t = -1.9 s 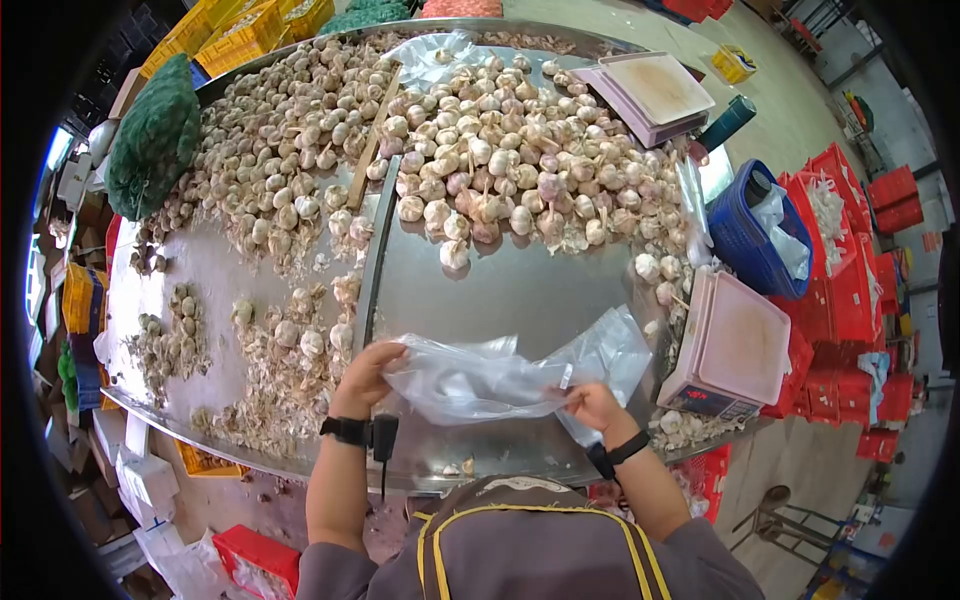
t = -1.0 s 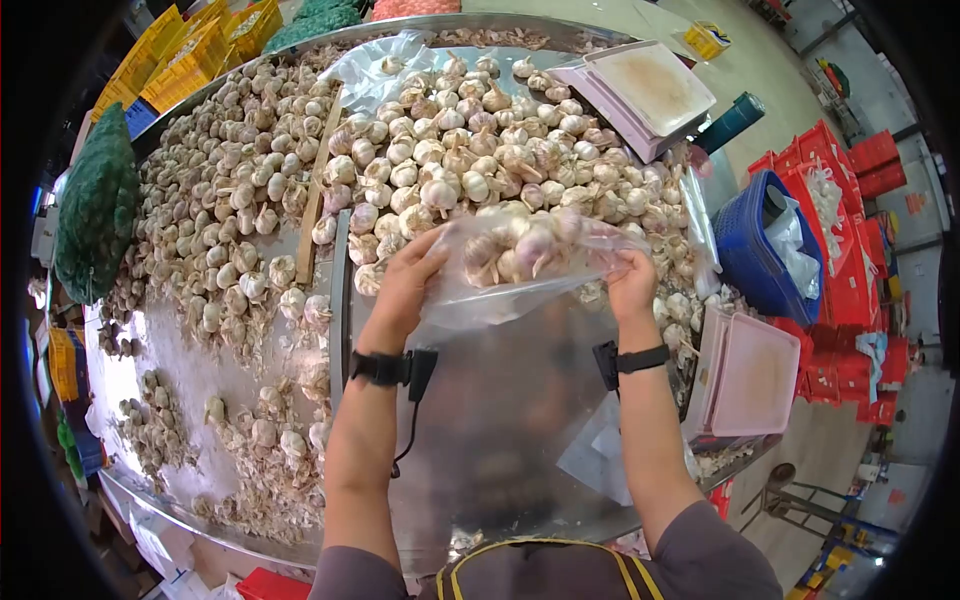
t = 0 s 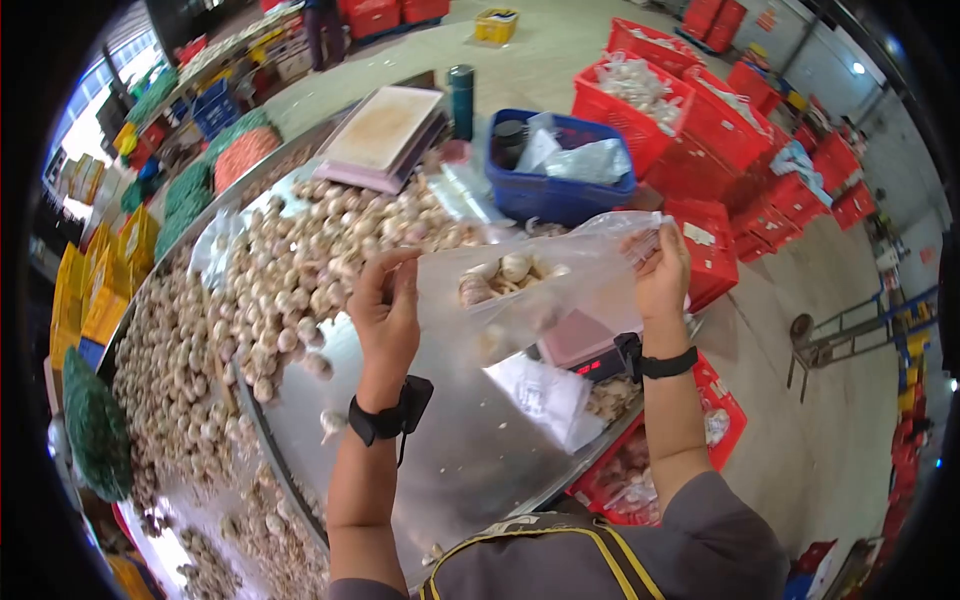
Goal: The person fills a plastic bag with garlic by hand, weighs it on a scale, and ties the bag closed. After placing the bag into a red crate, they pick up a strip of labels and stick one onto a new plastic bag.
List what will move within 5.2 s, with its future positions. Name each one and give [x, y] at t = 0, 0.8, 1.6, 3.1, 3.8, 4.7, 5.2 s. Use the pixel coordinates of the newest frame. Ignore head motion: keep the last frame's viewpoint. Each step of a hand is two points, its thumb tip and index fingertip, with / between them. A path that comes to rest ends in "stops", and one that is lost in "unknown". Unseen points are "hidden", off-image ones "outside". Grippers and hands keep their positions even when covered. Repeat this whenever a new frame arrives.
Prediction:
clear plastic bag: [525, 292] [641, 264] [626, 279] [611, 284] [590, 286] [621, 276] [601, 277]
left hand: [412, 265]/[414, 255] [630, 273]/[645, 252] [633, 331]/[629, 298] [599, 295]/[580, 284] [364, 295]/[337, 281] [574, 283]/[568, 237] [547, 292]/[509, 260]
right hand: [664, 227]/[650, 225] [678, 281]/[680, 252] [686, 296]/[680, 275] [675, 305]/[676, 313] [672, 286]/[672, 277] [665, 298]/[686, 259] [640, 310]/[669, 262]

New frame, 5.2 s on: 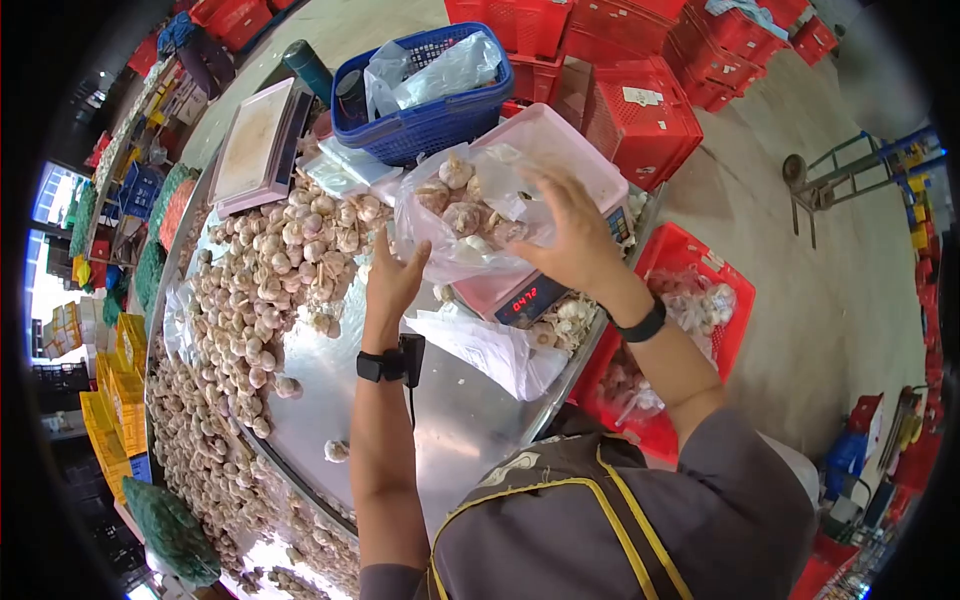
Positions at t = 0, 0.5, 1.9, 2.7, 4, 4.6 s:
clear plastic bag: [468, 210] [408, 282] [387, 479] [397, 475] hidden hidden
clear plastic bag: hidden hidden hidden hidden [446, 399] [455, 380]
left hand: [425, 246]/[378, 227] [269, 324]/[255, 282] [397, 506]/[400, 503] [387, 498]/[396, 506] [467, 511]/[471, 496] [419, 475]/[426, 467]
right hand: [519, 239]/[531, 164] [536, 150]/[494, 137] [389, 458]/[378, 474] [414, 447]/[408, 453] [465, 429]/[484, 408] [459, 394]/[471, 389]

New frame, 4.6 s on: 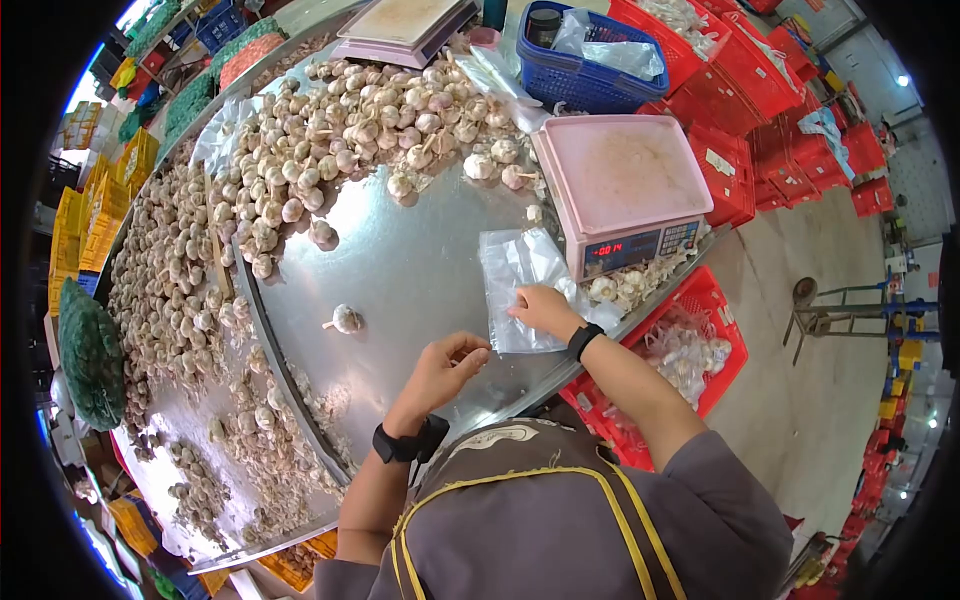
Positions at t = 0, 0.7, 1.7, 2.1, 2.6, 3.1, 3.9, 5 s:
clear plastic bag: [525, 289] [493, 301] [418, 348] [429, 352] [398, 378] [382, 347] [281, 200] [604, 126]
left hand: [482, 353]/[486, 350] [501, 304]/[496, 300] [374, 318]/[370, 315] [397, 344]/[408, 348] [362, 368]/[357, 368] [323, 331]/[333, 323] [238, 211]/[248, 203] [504, 103]/[497, 108]
right hand: [516, 307]/[527, 309] [500, 328]/[507, 327] [460, 315]/[464, 322] [425, 325]/[457, 343] [445, 344]/[430, 324] [432, 284]/[418, 288] [347, 131]/[339, 137] [759, 134]/[740, 127]

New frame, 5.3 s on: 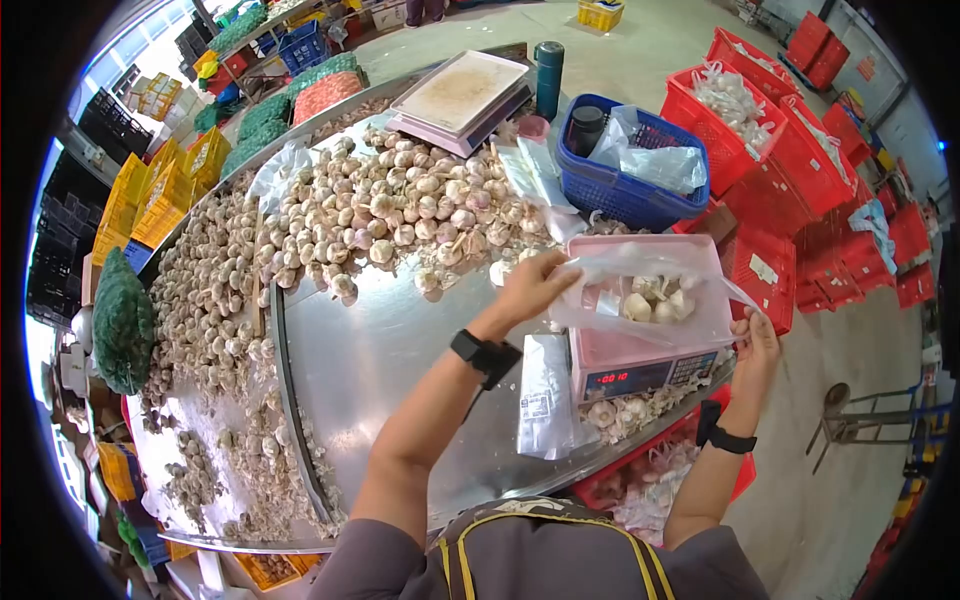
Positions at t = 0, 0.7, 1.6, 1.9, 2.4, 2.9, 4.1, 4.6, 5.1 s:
clear plastic bag: [645, 297] [652, 287] [684, 305] [647, 300] [641, 305] [649, 296] [675, 302] [681, 307] [659, 311]
white garlic bulb: hidden hidden [677, 260] [578, 300] [234, 576] [268, 398] hidden hidden hidden
left hand: [571, 270]/[569, 268] [477, 278]/[465, 255] [694, 269]/[677, 256] [594, 312]/[575, 277] [243, 564]/[237, 562] [273, 398]/[262, 397] [664, 322]/[658, 287] [641, 306]/[652, 262] [506, 252]/[526, 235]
right hand: [758, 314]/[748, 310] [738, 302]/[741, 289] [740, 331]/[732, 332] [735, 325]/[728, 312] [714, 288]/[714, 272] [737, 338]/[745, 321] [732, 322]/[734, 311] [727, 314]/[725, 304] [773, 291]/[748, 289]

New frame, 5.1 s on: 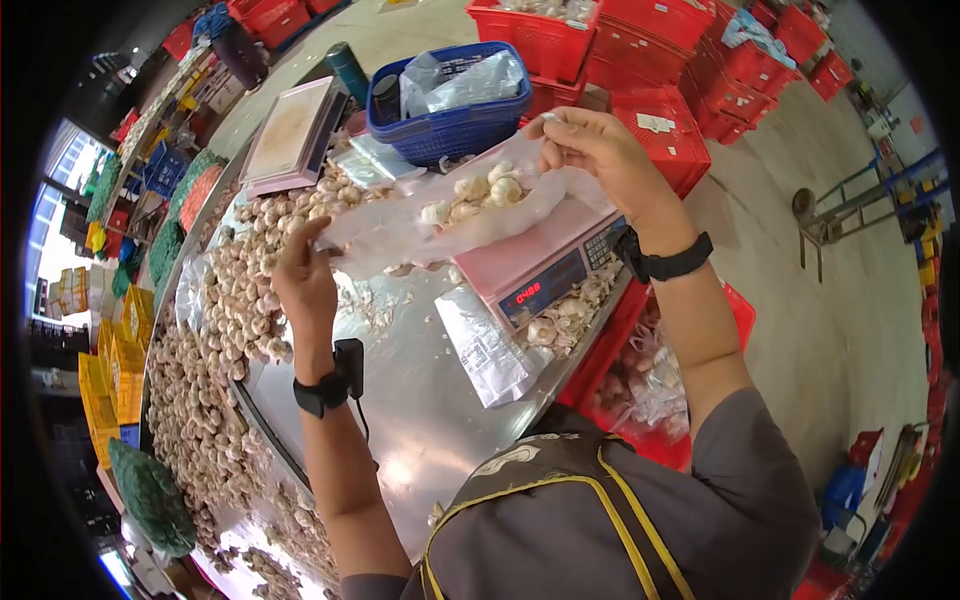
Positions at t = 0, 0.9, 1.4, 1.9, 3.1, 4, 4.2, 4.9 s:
clear plastic bag: [458, 210] [402, 443] [390, 449] [379, 448] hidden hidden hidden hidden
clear plastic bag: hidden hidden hidden hidden hidden [435, 411] [415, 413] [362, 438]
left hand: [318, 246]/[325, 222] [380, 466]/[376, 456] [388, 511]/[392, 510] [371, 467]/[385, 468] [466, 439]/[467, 431] [431, 440]/[434, 451] [402, 440]/[403, 436] [329, 430]/[339, 431]
right hand: [555, 117]/[535, 134] [416, 367]/[408, 375] [400, 370]/[388, 378] [399, 423]/[399, 429] [551, 386]/[562, 369] [443, 488]/[450, 469] [421, 441]/[407, 403] [370, 435]/[351, 428]

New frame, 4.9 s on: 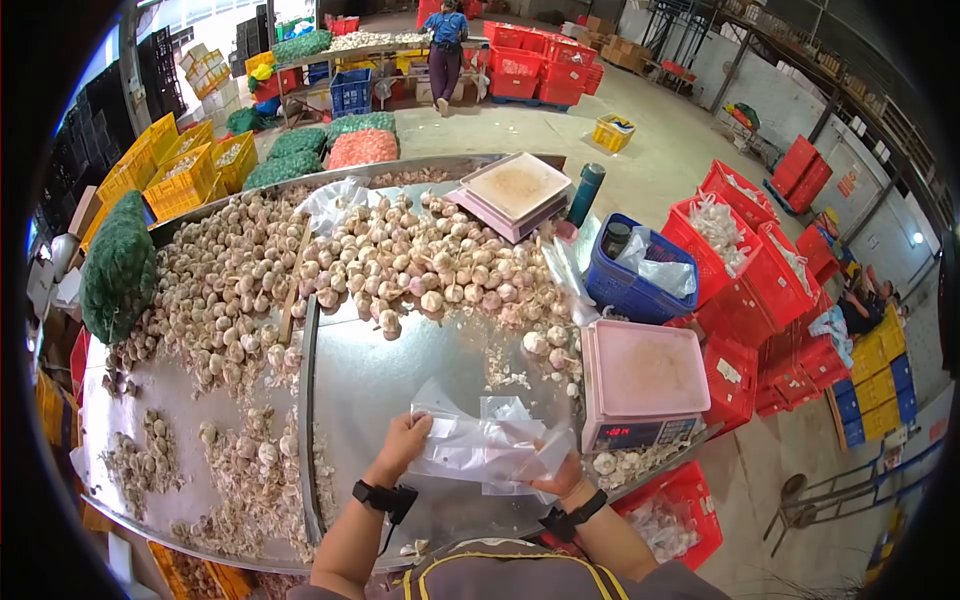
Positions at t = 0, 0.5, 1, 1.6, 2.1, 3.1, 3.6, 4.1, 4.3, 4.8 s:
clear plastic bag: [483, 446] [473, 434] [477, 440] [503, 421] [509, 331] [490, 299] [483, 346] [639, 313] [664, 341] [651, 358]
left hand: [429, 419]/[434, 427] [459, 432]/[451, 437] [429, 400]/[435, 403] [451, 381]/[459, 386] [473, 303]/[483, 307] [479, 293]/[477, 283] [420, 336]/[424, 332] [573, 285]/[582, 273] [609, 314]/[612, 308] [499, 296]/[490, 271]
right hand: [545, 444]/[497, 431] [487, 433]/[496, 451] [526, 439]/[529, 435] [576, 409]/[566, 408] [567, 295]/[556, 299] [525, 281]/[518, 281] [546, 338]/[544, 346] [716, 321]/[703, 317] [725, 350]/[717, 349] [715, 367]/[713, 363]

